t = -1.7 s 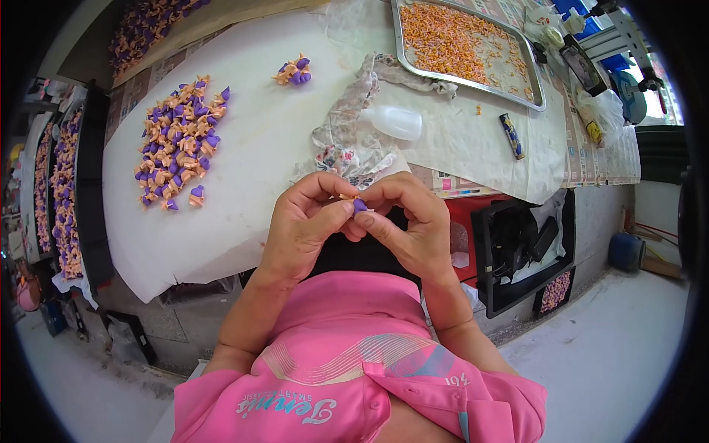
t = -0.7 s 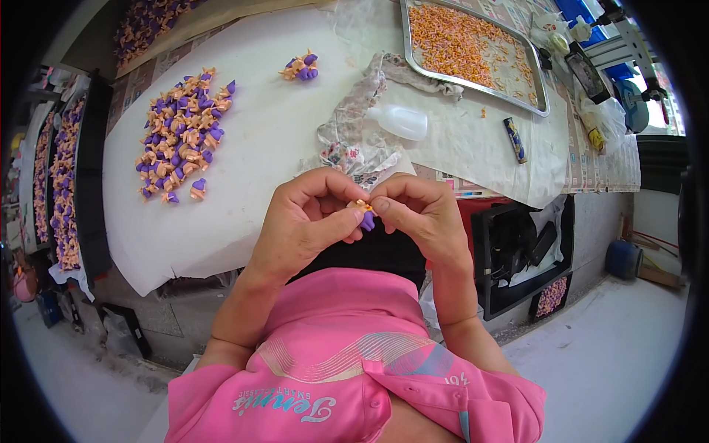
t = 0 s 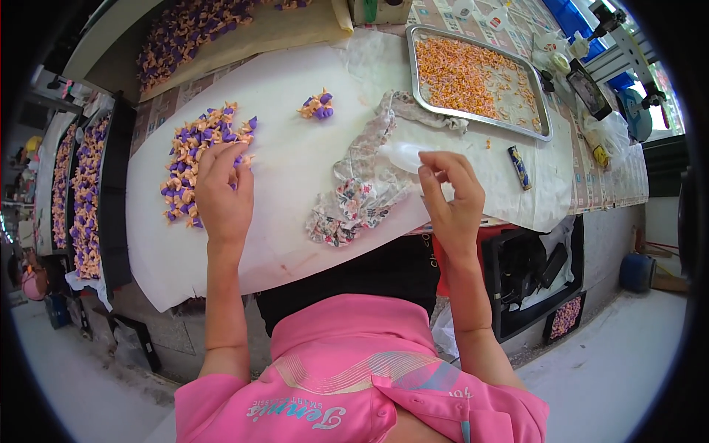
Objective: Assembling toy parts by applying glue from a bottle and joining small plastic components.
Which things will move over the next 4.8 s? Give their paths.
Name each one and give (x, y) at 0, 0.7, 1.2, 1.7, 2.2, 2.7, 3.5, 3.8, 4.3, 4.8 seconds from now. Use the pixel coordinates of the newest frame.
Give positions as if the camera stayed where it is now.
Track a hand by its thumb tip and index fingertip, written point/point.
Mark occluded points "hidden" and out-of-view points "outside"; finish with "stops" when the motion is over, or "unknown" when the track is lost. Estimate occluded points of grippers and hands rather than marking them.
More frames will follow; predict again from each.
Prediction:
white plastic glue bottle: (410, 157) (419, 160) (407, 204) (418, 227) (416, 225) (422, 226) (423, 226) (438, 216) (415, 167) (421, 156)
floral cloth rag: (366, 183) (366, 183) (366, 183) (366, 183) (366, 183) (366, 183) (366, 183) (366, 183) (366, 183) (360, 169)
purple and peach toy figure: (241, 161) (259, 160) stops
purple and peach toy figure: hidden (301, 126) (328, 200) (335, 203) (337, 205) (340, 206) (343, 209) (344, 209) (330, 214) (316, 218)
left hand: (246, 164)/(249, 149) (304, 134)/(305, 121) (329, 205)/(329, 192) (337, 211)/(335, 195) (342, 213)/(338, 196) (343, 214)/(340, 197) (346, 217)/(344, 200) (346, 216)/(343, 201) (330, 219)/(328, 205) (317, 223)/(314, 209)
right hand: (422, 172)/(422, 158) (393, 165)/(411, 136) (387, 212)/(411, 177) (384, 243)/(411, 216) (384, 235)/(410, 212) (392, 233)/(414, 213) (395, 232)/(418, 212) (416, 219)/(435, 203) (407, 168)/(419, 153) (359, 222)/(359, 212)

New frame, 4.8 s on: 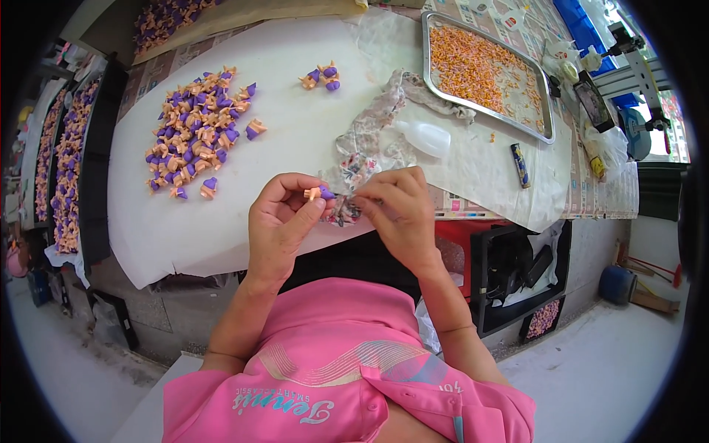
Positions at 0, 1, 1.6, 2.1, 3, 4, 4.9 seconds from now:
purple and peach toy figure: (319, 194) (349, 206) (355, 206) (360, 209) (369, 225) (372, 209) (378, 229)
left hand: (320, 199)/(318, 183) (351, 208)/(351, 195) (353, 214)/(354, 196) (362, 213)/(358, 199) (371, 234)/(363, 211) (370, 214)/(368, 196) (379, 234)/(382, 218)
right hand: (363, 202)/(365, 191) (367, 205)/(376, 203) (374, 196)/(381, 187) (378, 202)/(383, 192) (465, 87)/(464, 86) (405, 236)/(409, 223) (395, 240)/(405, 232)

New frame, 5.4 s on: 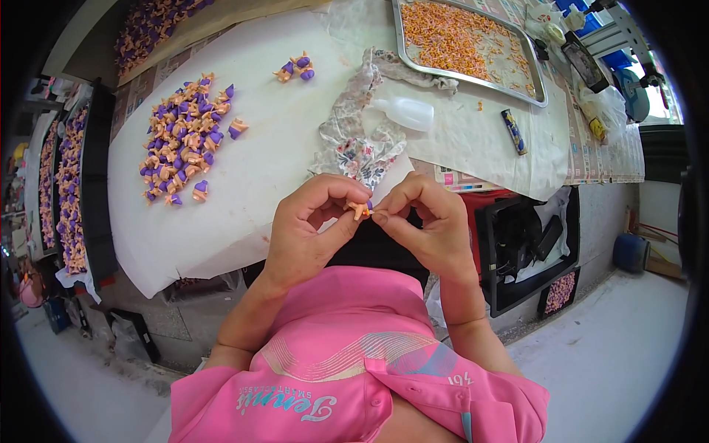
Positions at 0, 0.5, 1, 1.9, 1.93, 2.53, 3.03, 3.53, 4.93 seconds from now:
purple and peach toy figure: (360, 208) (361, 214) (357, 218) (349, 214) (348, 213) (343, 211) (337, 204) (339, 209) hidden
left hand: (360, 214)/(362, 197) (356, 223)/(365, 203) (353, 225)/(362, 210) (344, 222)/(349, 205) (344, 223)/(348, 205) (337, 218)/(342, 202) (326, 203)/(334, 191) (327, 208)/(333, 196) (270, 67)/(271, 55)
right hand: (381, 219)/(392, 211) (378, 220)/(395, 212) (373, 223)/(391, 217) (362, 221)/(366, 204) (361, 221)/(365, 206) (355, 218)/(360, 207) (346, 220)/(349, 195) (346, 220)/(349, 199) (392, 115)/(398, 91)

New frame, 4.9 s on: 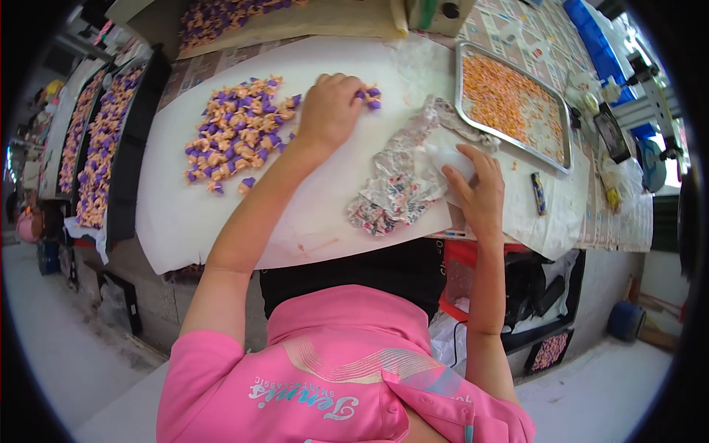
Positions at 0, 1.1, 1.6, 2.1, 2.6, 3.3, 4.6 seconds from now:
white plastic glue bottle: (458, 166) (477, 223) (451, 227) (449, 227) (447, 228) (454, 229) (440, 165)
purple and peach toy figure: (358, 95) (387, 194) (382, 198) (382, 198) (381, 199) (385, 201) (372, 206)
left hand: (356, 97)/(359, 86) (393, 203)/(390, 185) (390, 206)/(386, 188) (390, 206)/(385, 188) (390, 207)/(386, 189) (391, 210)/(388, 191) (382, 216)/(376, 195)
right hand: (451, 168)/(461, 149) (462, 222)/(479, 206) (433, 228)/(454, 209) (432, 228)/(452, 209) (428, 230)/(450, 210) (438, 228)/(457, 211) (477, 100)/(474, 93)

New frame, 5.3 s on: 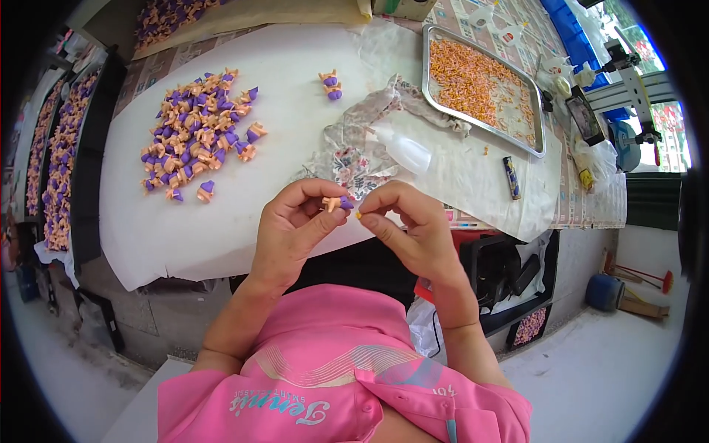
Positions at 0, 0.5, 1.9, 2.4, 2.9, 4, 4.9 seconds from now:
purple and peach toy figure: (339, 204) (350, 223) (357, 241) (364, 240) (361, 243) (361, 237) (323, 204)
tiny orange plastic part: (359, 215) (358, 231) (365, 250) (373, 249) (371, 249) hidden hidden
left hand: (341, 212)/(339, 190) (353, 232)/(358, 216) (360, 254)/(369, 239) (369, 254)/(377, 239) (369, 256)/(377, 243) (360, 244)/(368, 230) (317, 215)/(320, 202)
right hand: (367, 218)/(368, 209) (365, 238)/(376, 226) (374, 253)/(388, 245) (381, 253)/(395, 247) (381, 249)/(397, 241) (378, 252)/(388, 230) (385, 232)/(390, 210)

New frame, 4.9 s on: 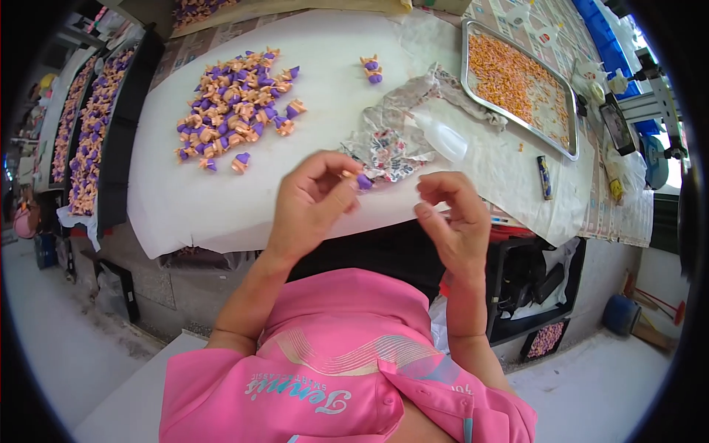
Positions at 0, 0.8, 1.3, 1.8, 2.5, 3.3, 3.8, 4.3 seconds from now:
white plastic glue bottle: (444, 140) (459, 148) (487, 174) (456, 197) (443, 193) (458, 175) (443, 135) (442, 135)
purple and peach toy figure: (358, 179) hidden hidden (257, 147) stops
purple and peach toy figure: (370, 64) (378, 63) (379, 99) (376, 168) (375, 167) (374, 169) (382, 182) (382, 182)
left hand: (352, 183)/(356, 171) (373, 57)/(378, 45) (385, 100)/(387, 87) (380, 170)/(379, 157) (380, 172)/(379, 157) (380, 174)/(380, 158) (393, 186)/(392, 169) (391, 187)/(392, 171)
right hand: (419, 206)/(426, 184) (451, 159)/(468, 136) (475, 180)/(491, 160) (440, 207)/(462, 181) (425, 199)/(449, 174) (454, 176)/(469, 162) (473, 127)/(480, 114) (499, 92)/(500, 88)

